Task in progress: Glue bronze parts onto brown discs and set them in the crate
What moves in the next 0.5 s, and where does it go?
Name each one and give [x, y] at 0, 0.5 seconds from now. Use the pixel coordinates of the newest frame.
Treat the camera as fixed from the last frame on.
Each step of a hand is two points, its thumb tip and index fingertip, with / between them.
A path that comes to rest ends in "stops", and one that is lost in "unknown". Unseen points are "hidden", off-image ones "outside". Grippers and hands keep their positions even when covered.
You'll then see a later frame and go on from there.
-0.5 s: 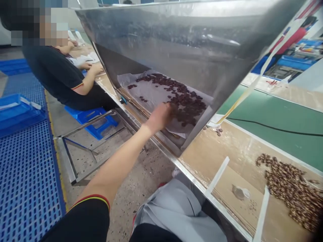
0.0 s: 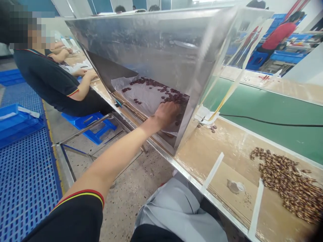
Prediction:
left hand: [185, 114]/[183, 109] [172, 161]/[171, 159]

